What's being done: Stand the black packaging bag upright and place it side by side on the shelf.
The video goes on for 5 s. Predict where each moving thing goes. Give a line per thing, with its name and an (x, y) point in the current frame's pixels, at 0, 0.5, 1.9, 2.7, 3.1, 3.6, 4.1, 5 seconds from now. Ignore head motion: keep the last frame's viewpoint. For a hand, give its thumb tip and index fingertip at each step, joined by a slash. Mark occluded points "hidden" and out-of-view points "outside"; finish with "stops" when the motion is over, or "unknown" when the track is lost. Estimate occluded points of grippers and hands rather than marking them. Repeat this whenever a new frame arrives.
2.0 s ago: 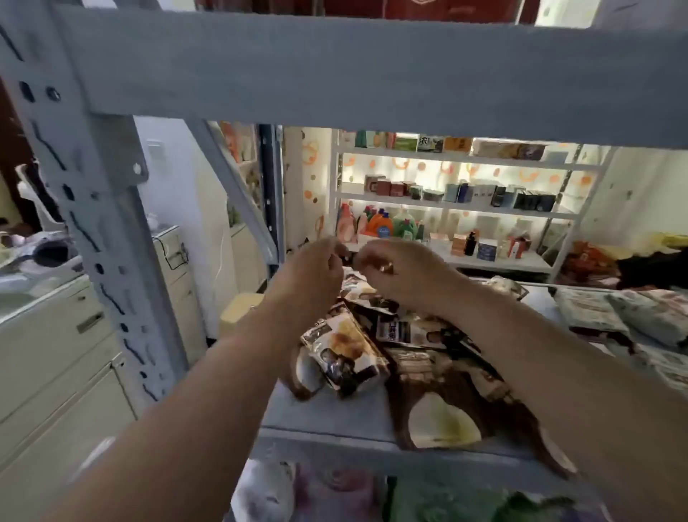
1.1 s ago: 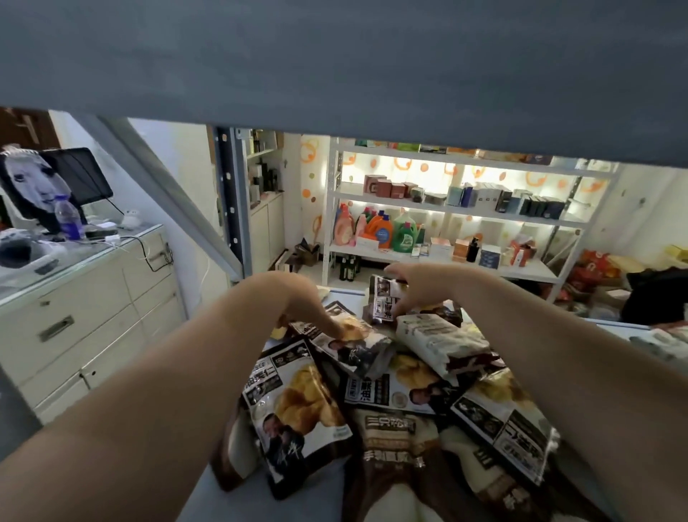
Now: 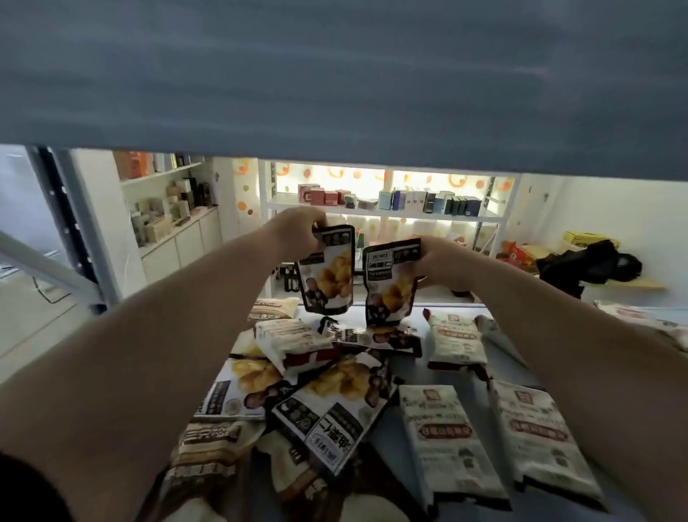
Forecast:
black chestnut pouch: (390, 282) (390, 277) (395, 244) stops
black chestnut pouch: (98, 441) (98, 441) (98, 441) (114, 457) (54, 473) (67, 289) (321, 258) (376, 293)
brown snack bag: (189, 351) (189, 351) (189, 351) (183, 307) (202, 309) (294, 264) (394, 283) (413, 295)
brown snack bag: (271, 310) (271, 310) (231, 322) (228, 317) stops
left hand: (319, 242)/(325, 234) (325, 264)/(339, 249) (134, 326)/(151, 290) (103, 400)/(86, 404) (55, 383)/(40, 389) (62, 207)/(52, 207) (305, 203)/(305, 203) (384, 264)/(389, 256)
right hand: (399, 276)/(392, 265) (402, 273)/(400, 239) (196, 315)/(201, 292) (168, 292)/(174, 267) (197, 309)/(213, 285) (288, 253)/(299, 228) (407, 281)/(412, 277) (437, 286)/(433, 259)

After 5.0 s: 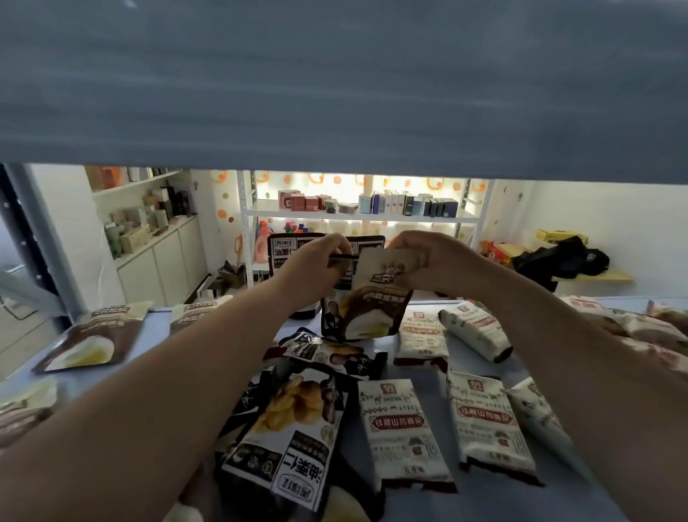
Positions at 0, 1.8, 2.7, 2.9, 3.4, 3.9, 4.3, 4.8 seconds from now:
black chestnut pouch: (338, 293) (355, 287) stops
brown snack bag: (374, 294) hidden (131, 377) (132, 375) (112, 389) (112, 389) (112, 389) hidden
white snack packet: hidden (223, 336) (225, 346) (225, 350) (337, 327) (454, 304) (461, 304) (475, 310)
white snack packet: (421, 337) (421, 337) (421, 337) (421, 337) (427, 339) (433, 341) (426, 319) (434, 312)
left hand: (345, 265)/(350, 257) outside/(22, 344) (134, 450)/(165, 372) (136, 450)/(166, 377) (270, 368)/(293, 333) (430, 349)/(437, 325) (431, 339)/(430, 318) (445, 331)/(438, 311)
right hand: (393, 283)/(387, 258) (171, 367)/(186, 326) (203, 358)/(218, 330) (203, 368)/(219, 335) (331, 354)/(322, 309) (446, 302)/(451, 279) (462, 313)/(470, 289) (471, 324)/(474, 305)

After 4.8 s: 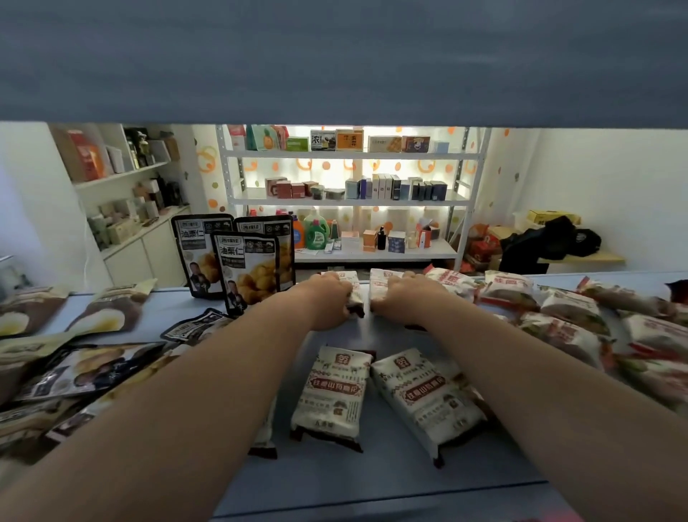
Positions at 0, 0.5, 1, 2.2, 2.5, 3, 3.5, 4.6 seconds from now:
black chestnut pouch: (91, 369) (91, 369) (91, 369) (91, 369) (91, 369) (97, 368) (95, 370) (118, 351)
black chestnut pouch: (197, 326) (197, 326) (197, 326) (197, 326) (188, 336) (198, 305) (188, 307) (198, 305)
white snack packet: (387, 288) (389, 289) (404, 292) stops
white snack packet: (346, 291) (362, 289) (366, 291) (355, 293) stops
left hand: (346, 308)/(348, 289) (359, 307)/(364, 290) (364, 307)/(366, 288) (89, 361)/(89, 341) (95, 369)/(84, 351) (73, 353)/(58, 332) (96, 351)/(81, 339) (124, 349)/(116, 320)
right hand: (372, 301)/(389, 283) (392, 305)/(392, 278) (409, 308)/(401, 288) (206, 340)/(235, 336) (209, 357)/(239, 332) (199, 346)/(228, 296) (190, 344)/(224, 292) (193, 341)/(234, 297)

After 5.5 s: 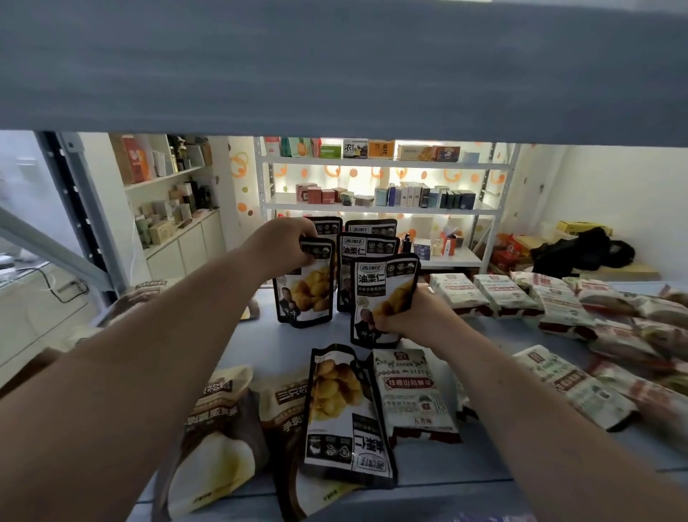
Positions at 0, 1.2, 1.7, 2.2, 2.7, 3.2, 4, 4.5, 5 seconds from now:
black chestnut pouch: (304, 282) (306, 247) stops
black chestnut pouch: (346, 414) (346, 414) (347, 433) (349, 417) (333, 352) (291, 303) (296, 316) (305, 312) (303, 309)
white snack packet: (413, 393) (413, 393) (399, 385) (430, 375) (451, 361) (444, 358) (439, 356) (453, 360) (453, 360)
left hand: (311, 259)/(317, 244) (309, 374)/(318, 325) (349, 476)/(368, 435) (327, 451)/(353, 412) (313, 323)/(330, 304) (302, 266)/(336, 233) (293, 301)/(301, 277) (296, 303)/(303, 262) (287, 303)/(283, 271)
right hand: (371, 324)/(393, 306) (353, 387)/(349, 349) (370, 403)/(377, 359) (411, 381)/(418, 346) (437, 364)/(440, 331) (433, 361)/(439, 333) (428, 358)/(436, 331) (406, 327)/(424, 285) (406, 288)/(397, 277)

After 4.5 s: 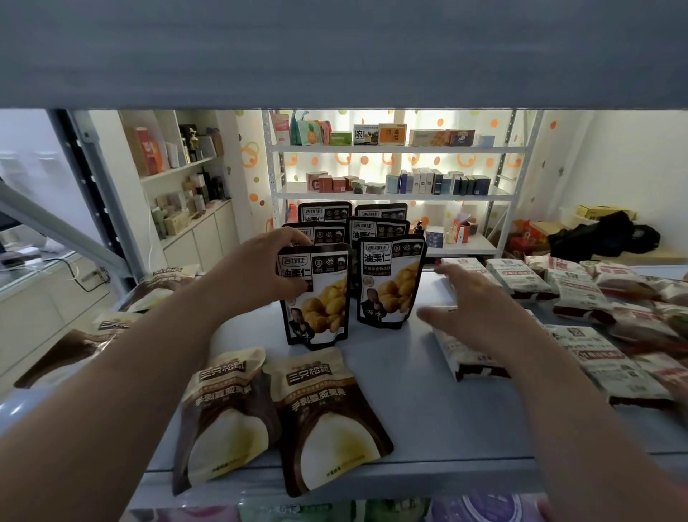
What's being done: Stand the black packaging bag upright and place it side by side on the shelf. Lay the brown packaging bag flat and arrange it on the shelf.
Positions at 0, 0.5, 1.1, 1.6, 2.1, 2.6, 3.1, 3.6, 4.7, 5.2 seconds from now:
brown snack bag: (162, 348) (162, 348) (162, 348) (162, 348) (161, 347) (167, 362) (164, 363) (166, 358) (171, 353) (171, 353)
brown snack bag: (226, 418) (226, 418) (226, 418) (236, 409) (172, 426) stops
brown snack bag: (329, 418) (329, 418) (329, 418) (306, 425) (302, 407) (207, 406) (224, 388) (237, 384) (247, 385) (245, 347)
brown snack bag: (242, 287) (242, 287) (242, 287) (242, 287) (242, 287) (242, 287) (242, 287) (242, 287) (249, 287) (227, 301)
brown snack bag: (73, 353) (73, 353) (73, 353) (73, 353) (73, 353) (73, 353) (68, 362) (48, 366) (50, 353) (50, 353)
left hand: (306, 286)/(312, 246) (297, 287)/(293, 255) (304, 282)/(286, 220) (246, 447)/(253, 387) (173, 374)/(179, 329) (161, 396)/(177, 356) (111, 385)/(136, 364) (114, 409)/(158, 365) (240, 295)/(257, 274) (242, 280)/(242, 295)
right hand: (415, 309)/(434, 269) (416, 272)/(407, 260) (417, 266)/(428, 247) (294, 484)/(282, 378) (314, 449)/(264, 403) (198, 449)/(182, 388) (216, 430)/(204, 360) (213, 434)/(218, 362) (201, 432)/(245, 353) (232, 374)/(232, 329)

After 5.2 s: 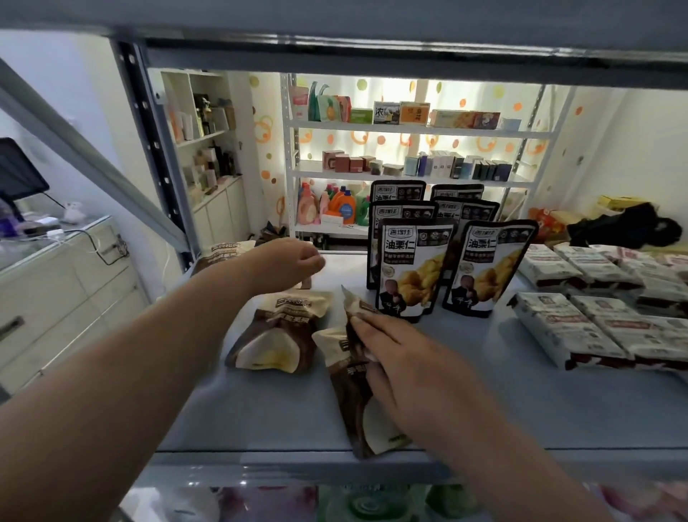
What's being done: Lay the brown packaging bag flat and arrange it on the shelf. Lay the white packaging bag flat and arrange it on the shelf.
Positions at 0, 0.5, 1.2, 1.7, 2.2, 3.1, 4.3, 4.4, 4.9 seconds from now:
brown snack bag: (277, 333) (277, 333) (277, 333) (264, 345) (255, 346) hidden hidden hidden hidden
brown snack bag: (360, 393) (355, 388) (348, 355) (337, 351) (396, 381) (446, 350) stops
brown snack bag: (363, 328) (327, 278) (339, 275) (343, 280) stops
brown snack bag: (296, 280) (279, 271) (279, 271) (279, 271) (279, 271) (279, 271) (279, 271) (279, 271) hidden
white snack packet: (595, 266) (595, 266) (595, 266) (595, 266) (595, 266) (610, 265) stops
white snack packet: (547, 266) (547, 266) (547, 266) (547, 266) (547, 266) (573, 260) (550, 263) stops
white snack packet: (563, 328) (563, 328) (563, 328) (563, 328) (563, 328) (563, 328) (594, 317) (588, 316) (615, 306)
white snack packet: (630, 330) (630, 330) (630, 330) (630, 330) (630, 330) (630, 330) (671, 320) (667, 319) outside
left hand: (326, 259)/(320, 274) (312, 250)/(313, 241) (323, 252)/(332, 243) (275, 346)/(280, 321) (393, 362)/(401, 323) (600, 285)/(594, 264) (620, 356)/(608, 305) (605, 353)/(604, 303) outside/(687, 303)
right hand: (362, 356)/(349, 310) (327, 401)/(341, 344) (338, 392)/(334, 337) (313, 361)/(315, 314) (417, 368)/(411, 324) (615, 283)/(590, 255) (663, 354)/(613, 307) (656, 350)/(610, 303) outside/(679, 260)

